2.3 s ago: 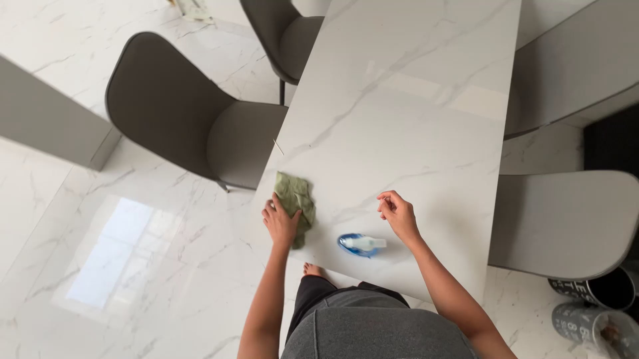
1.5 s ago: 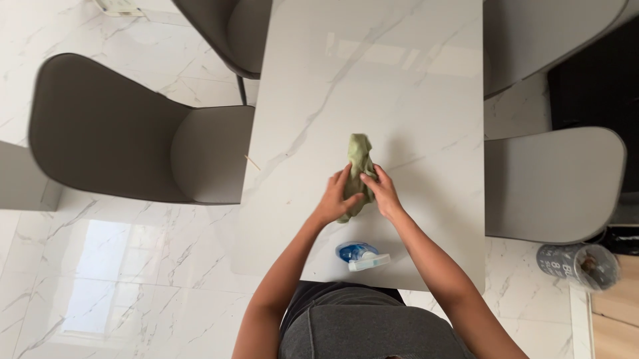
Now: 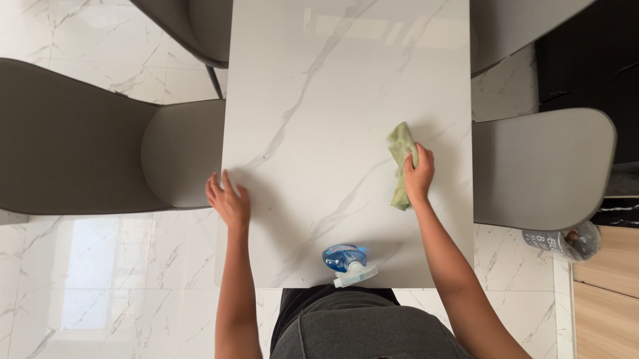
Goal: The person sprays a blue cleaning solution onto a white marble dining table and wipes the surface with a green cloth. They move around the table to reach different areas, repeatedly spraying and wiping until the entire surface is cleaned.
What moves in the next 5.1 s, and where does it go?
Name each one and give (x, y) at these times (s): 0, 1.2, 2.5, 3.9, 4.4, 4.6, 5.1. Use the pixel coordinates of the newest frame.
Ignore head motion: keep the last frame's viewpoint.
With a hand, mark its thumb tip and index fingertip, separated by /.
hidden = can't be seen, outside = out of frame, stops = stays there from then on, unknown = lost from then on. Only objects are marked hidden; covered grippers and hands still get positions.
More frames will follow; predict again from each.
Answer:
green cloth: (402, 165) (397, 224) (407, 226) stops
blue spray bottle: (347, 262) (348, 267) (373, 243) (363, 246) (354, 254) (364, 241) (407, 208)
left hand: (238, 187)/(225, 172) (364, 282)/(368, 261) (363, 239)/(366, 225) (276, 230)/(280, 221) (258, 240)/(259, 229) (264, 241)/(257, 225) (318, 241)/(315, 216)
right hand: (409, 155)/(415, 143) (401, 218)/(407, 201) (365, 236)/(369, 226) (332, 218)/(339, 225) (319, 234)/(323, 237) (342, 211)/(346, 219) (396, 170)/(397, 181)

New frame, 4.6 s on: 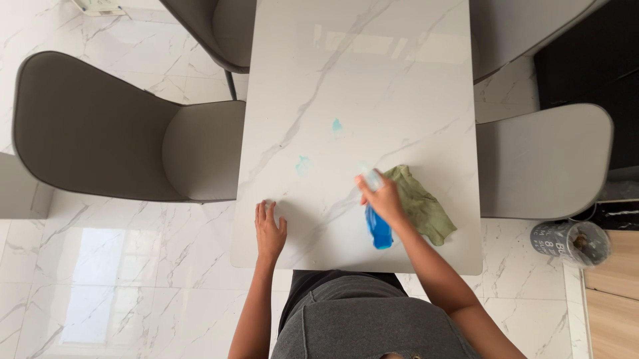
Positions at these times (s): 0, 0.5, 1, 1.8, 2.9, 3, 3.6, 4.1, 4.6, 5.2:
green cloth: (419, 205) (419, 205) (419, 205) (425, 202) (410, 208) stops
blue spray bottle: (377, 216) (417, 184) (447, 164) (475, 168) (440, 165) stops
gray dining chair: (541, 163) (541, 163) (541, 163) (541, 163) (541, 163) (541, 163) (541, 163) (513, 163) (462, 168) (452, 211)
left hand: (281, 219)/(274, 204) (332, 221)/(330, 196) (366, 214)/(364, 190) (441, 213)/(418, 186) (428, 214)/(413, 193) (431, 211)/(413, 195) (494, 227)/(498, 212) (492, 212)/(485, 212) (516, 212)/(509, 212) (538, 265)/(539, 266)
right hand: (358, 180)/(361, 187) (409, 139)/(410, 150) (450, 118)/(451, 126) (483, 131)/(482, 136) (461, 173)/(468, 137) (475, 168)/(481, 136) (606, 109)/(620, 98) (577, 107)/(575, 106) (564, 116)/(570, 109) (597, 149)/(584, 155)

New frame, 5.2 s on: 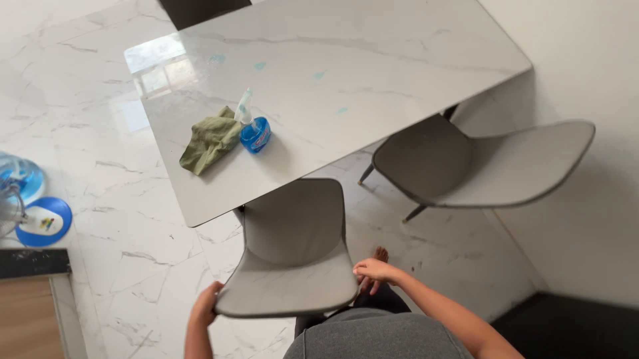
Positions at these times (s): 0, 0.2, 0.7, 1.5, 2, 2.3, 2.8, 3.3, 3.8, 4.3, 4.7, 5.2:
blue spray bottle: (254, 130) (254, 130) (254, 130) (253, 129) (326, 78) (363, 59) (383, 48) (399, 16) (406, 14) (391, 18) (390, 22) (431, 18)
left hand: (223, 286)/(224, 290) (214, 264)/(217, 267) (279, 167)/(258, 166) (255, 130)/(239, 132) (335, 83)/(319, 71) (372, 70)/(358, 55) (388, 62)/(377, 41) (375, 72)/(371, 60) (377, 83)/(369, 71) (371, 94)/(371, 83) (370, 96)/(371, 84) (368, 99)/(370, 86)
right hand: (356, 272)/(352, 274) (382, 237)/(376, 240) (436, 171)/(429, 167) (383, 97)/(376, 102) (354, 80)/(351, 62) (355, 57)/(366, 31) (383, 31)/(384, 26) outside outside outside/(369, 4) outside/(366, 8) outside

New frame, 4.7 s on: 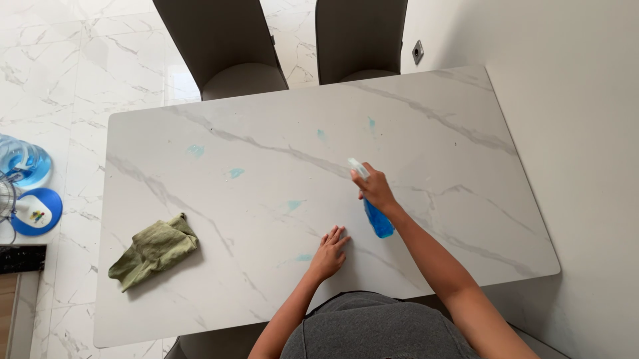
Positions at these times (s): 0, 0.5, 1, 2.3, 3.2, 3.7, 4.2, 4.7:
green cloth: (154, 251) (154, 251) (154, 251) (154, 251) (154, 251) (159, 247) (152, 247) (258, 212)
blue spray bottle: (375, 208) (429, 222) (448, 247) (452, 299) (522, 246) stops
left hand: (342, 255)/(350, 238) (339, 256)/(349, 239) (342, 256)/(349, 238) (349, 263)/(359, 237) (269, 238)/(261, 218) (169, 243)/(136, 238) (186, 251)/(172, 248) (255, 246)/(256, 239)
right hand: (351, 171)/(355, 177) (430, 177)/(427, 189) (458, 204)/(450, 213) (467, 267)/(463, 267) (548, 230)/(586, 249) (395, 256)/(399, 243) (325, 241)/(321, 236) (294, 199)/(268, 202)

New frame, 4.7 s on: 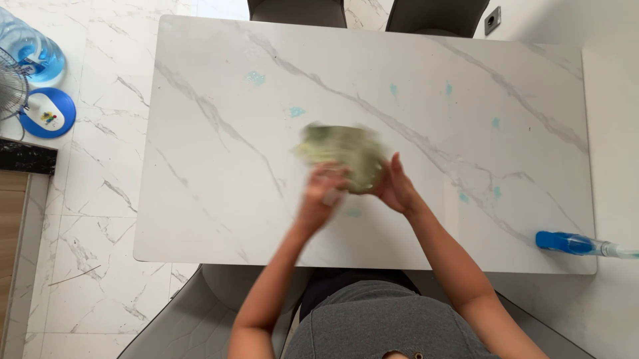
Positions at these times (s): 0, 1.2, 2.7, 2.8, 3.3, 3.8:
green cloth: (342, 156) (347, 154) (395, 150) (392, 150) (347, 126) (301, 103)
left hand: (342, 189)/(350, 182) (247, 196)/(234, 180) (230, 176)/(213, 162) (230, 177)/(213, 162) (227, 176)/(210, 160) (187, 155)/(175, 143)
right hand: (398, 148)/(361, 146) (336, 159)/(330, 151) (409, 144)/(427, 128) (387, 149)/(406, 126) (346, 133)/(343, 116) (303, 108)/(295, 96)

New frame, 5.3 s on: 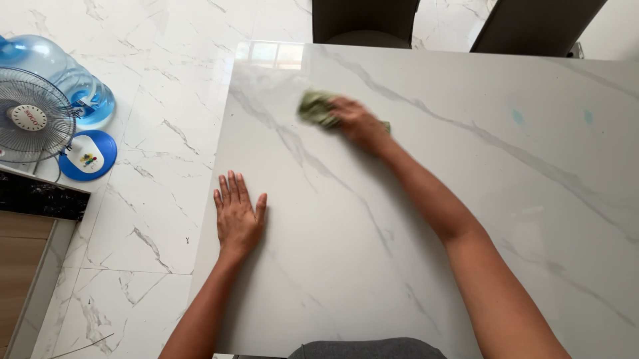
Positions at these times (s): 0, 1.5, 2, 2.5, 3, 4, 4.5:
green cloth: (332, 113) (305, 52) (230, 124) (245, 76) (327, 53) (295, 158) (257, 115)
left hand: (266, 196)/(240, 177) (263, 193)/(236, 169) (268, 200)/(239, 178) (268, 198)/(240, 178) (266, 200)/(240, 176) (264, 205)/(236, 184) (239, 211)/(210, 192)
right hand: (339, 122)/(329, 116) (301, 58)/(304, 52) (236, 135)/(227, 127) (248, 83)/(241, 70) (330, 48)/(329, 45) (308, 167)/(295, 161) (259, 130)/(253, 124)

